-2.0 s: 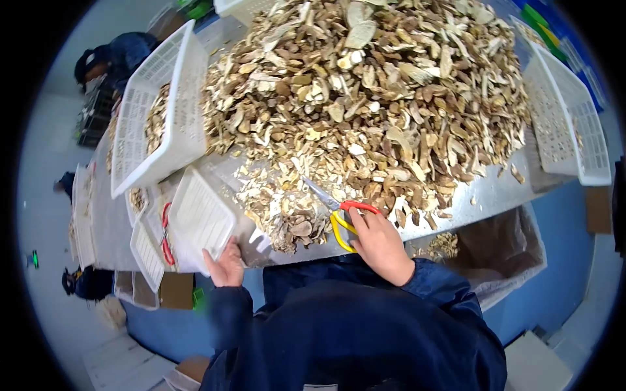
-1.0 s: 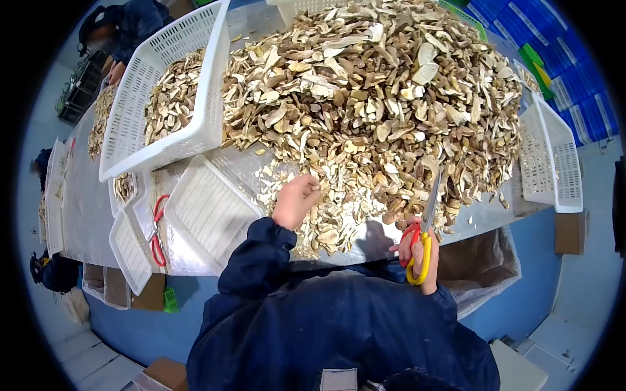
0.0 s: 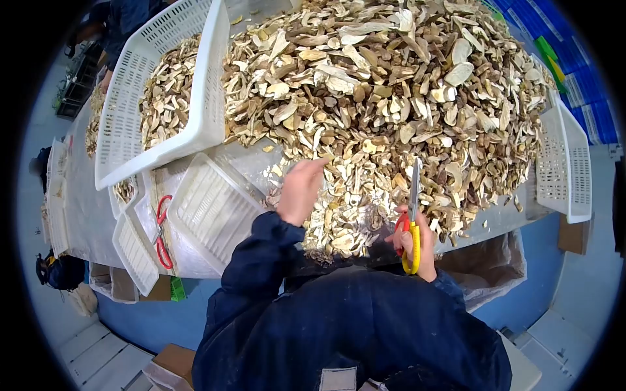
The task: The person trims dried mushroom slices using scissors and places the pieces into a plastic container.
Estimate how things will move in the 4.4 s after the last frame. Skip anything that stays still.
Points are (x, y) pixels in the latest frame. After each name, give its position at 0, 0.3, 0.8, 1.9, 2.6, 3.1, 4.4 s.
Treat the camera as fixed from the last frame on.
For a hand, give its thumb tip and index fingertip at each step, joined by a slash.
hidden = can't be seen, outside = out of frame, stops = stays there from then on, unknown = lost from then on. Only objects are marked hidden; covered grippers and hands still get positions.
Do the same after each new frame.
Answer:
red and yellow handled scissors: (412, 217) (417, 215) (420, 221) (399, 225) (402, 229) (386, 236) (387, 235)
handful of dried mushroom slices: hidden hidden hidden (299, 182) (356, 189) (348, 192) (320, 171)
left hand: (321, 172)/(326, 157) (327, 195)/(323, 190) (342, 177)/(338, 171) (292, 169)/(299, 170) (362, 190)/(356, 186) (355, 202)/(349, 192) (321, 178)/(319, 164)
right hand: (402, 230)/(398, 210) (407, 230)/(402, 209) (411, 232)/(407, 209) (391, 238)/(397, 233) (392, 244)/(402, 231) (377, 253)/(386, 238) (381, 255)/(385, 240)

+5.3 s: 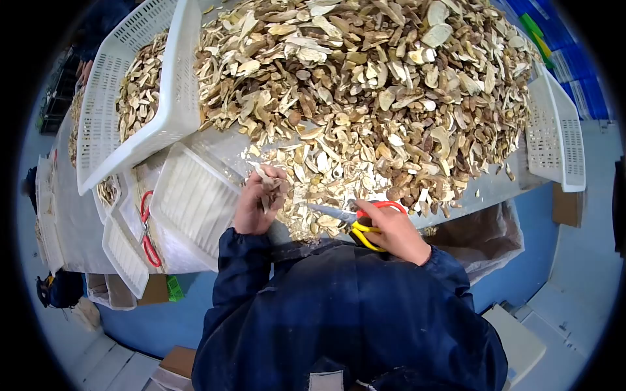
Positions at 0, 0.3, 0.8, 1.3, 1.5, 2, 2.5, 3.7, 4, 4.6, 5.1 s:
red and yellow handled scissors: (352, 217) (369, 211) (375, 207) (375, 206) (367, 217) (358, 220) (384, 205) (390, 206) (378, 214) (364, 223) (357, 230)
handful of dried mushroom slices: (267, 187) (275, 190) (296, 176) (319, 162) (308, 171) (313, 187) (198, 209) stops
dried mushroom slice: hidden hidden hidden hidden hidden hidden hidden (302, 161) (311, 166) (326, 192) (325, 202)
left hand: (262, 183)/(274, 173) (268, 167)/(281, 171) (326, 164)/(319, 160) (325, 169)/(327, 165) (315, 168)/(314, 160) (314, 184)/(312, 181) (298, 199)/(298, 180) (305, 173)/(300, 172) (313, 183)/(309, 182) (327, 201)/(318, 198) (313, 206)/(312, 210)
right hand: (368, 232)/(362, 202) (362, 237)/(368, 212) (366, 231)/(374, 206) (364, 235)/(376, 205) (356, 249)/(367, 208) (349, 241)/(358, 220) (372, 225)/(379, 208) (378, 226)/(386, 205) (368, 235)/(379, 211) (357, 248)/(367, 221) (355, 251)/(361, 232)

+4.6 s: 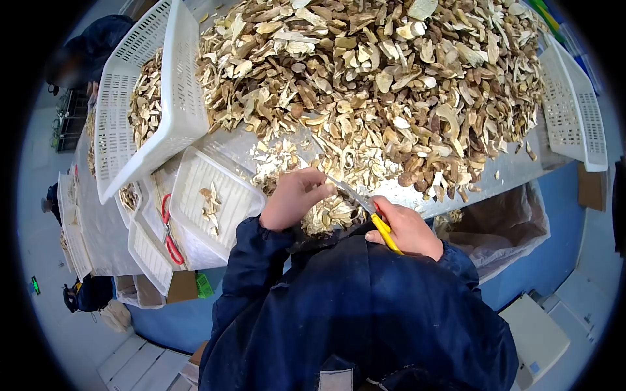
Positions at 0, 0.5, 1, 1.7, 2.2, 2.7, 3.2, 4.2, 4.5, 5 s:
red and yellow handled scissors: (372, 211) (366, 219) (383, 211) (385, 208) (394, 202) (396, 206) (403, 206) (409, 202) stops
small bunch of dried mushroom slices: hidden hidden hidden (316, 138) (292, 138) (337, 138) (336, 133) (220, 210) stops
left hand: (331, 191)/(324, 188) (315, 197)/(316, 200) (320, 124)/(314, 117) (321, 141)/(318, 131) (288, 118)/(295, 116) (331, 140)/(331, 141) (335, 138)/(333, 128) (344, 174)/(346, 161) (339, 164)/(341, 157) (354, 128)/(339, 115)
right hand: (365, 237)/(376, 209) (363, 240)/(370, 221) (373, 234)/(384, 212) (377, 230)/(387, 210) (385, 224)/(394, 201) (388, 227)/(399, 209) (394, 227)/(405, 208) (399, 223)/(409, 200) stops

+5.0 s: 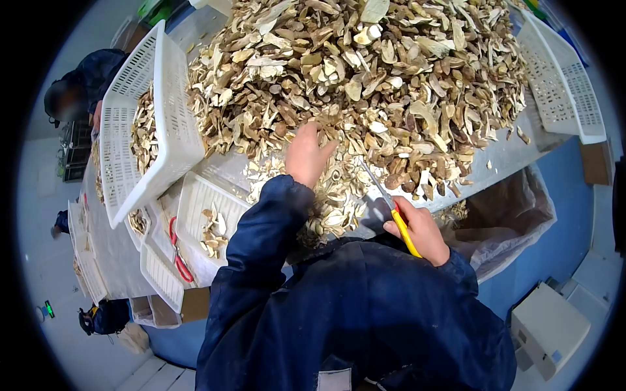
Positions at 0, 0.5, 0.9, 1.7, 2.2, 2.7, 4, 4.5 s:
red and yellow handled scissors: (391, 205) (394, 204) (394, 206) (392, 204) (392, 205) (366, 212) (388, 202) (393, 199)
small bunch of dried mushroom slices: hidden (283, 160) (324, 147) (288, 147) (304, 130) (328, 176) hidden hidden
left hand: (333, 139)/(318, 128) (282, 144)/(290, 139) (324, 152)/(324, 140) (293, 138)/(298, 133) (307, 130)/(306, 130) (329, 179)/(327, 171) (324, 131)/(316, 121) (329, 143)/(325, 136)
right hand: (382, 226)/(392, 202) (383, 225)/(394, 202) (383, 227)/(393, 203) (383, 225)/(395, 201) (383, 225)/(395, 202) (357, 237)/(366, 202) (377, 223)/(385, 203) (381, 219)/(392, 199)

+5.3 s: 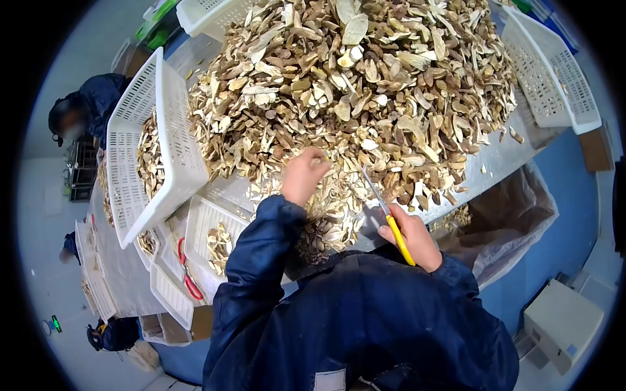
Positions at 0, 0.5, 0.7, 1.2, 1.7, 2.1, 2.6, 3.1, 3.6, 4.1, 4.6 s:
red and yellow handled scissors: (386, 211) (388, 212) (388, 211) (387, 215) (383, 213) (379, 213) (357, 224) (370, 217) (377, 213) (377, 213) (383, 212)
handful of dried mushroom pieces: (317, 161) (305, 164) (300, 167) (299, 167) (298, 167) (297, 167) (308, 197) (285, 193) (291, 175) (294, 168) (298, 162)
left hand: (329, 165)/(319, 160) (304, 165)/(311, 151) (296, 142)/(300, 154) (318, 153)/(314, 139) (314, 170)/(315, 160) (295, 164)/(297, 159) (315, 194)/(311, 190) (285, 173)/(290, 170) (283, 173)/(295, 170) (305, 176)/(309, 177) (312, 165)/(315, 160)
right hand: (377, 231)/(387, 210) (378, 231)/(388, 210) (378, 232)/(388, 210) (378, 234)/(387, 214) (374, 234)/(383, 212) (370, 236)/(379, 209) (350, 247)/(357, 219) (362, 238)/(368, 219) (367, 234)/(376, 216) (370, 235)/(379, 218) (374, 232)/(385, 216)

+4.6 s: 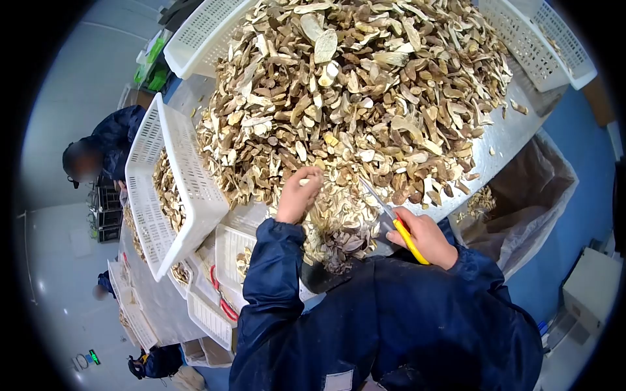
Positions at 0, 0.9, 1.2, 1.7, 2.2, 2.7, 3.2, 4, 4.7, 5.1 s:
handful of dried mushroom pieces: (305, 181) (301, 188) (299, 190) (305, 192) (323, 183) (331, 181) (242, 254) hidden hidden hidden
left hand: (319, 181)/(321, 175) (322, 171)/(309, 164) (316, 189)/(309, 188) (305, 192)/(311, 185) (336, 186)/(335, 177) (331, 190)/(334, 174) (241, 256)/(244, 247) (314, 217)/(308, 201) (313, 180)/(315, 182) (328, 182)/(327, 178)

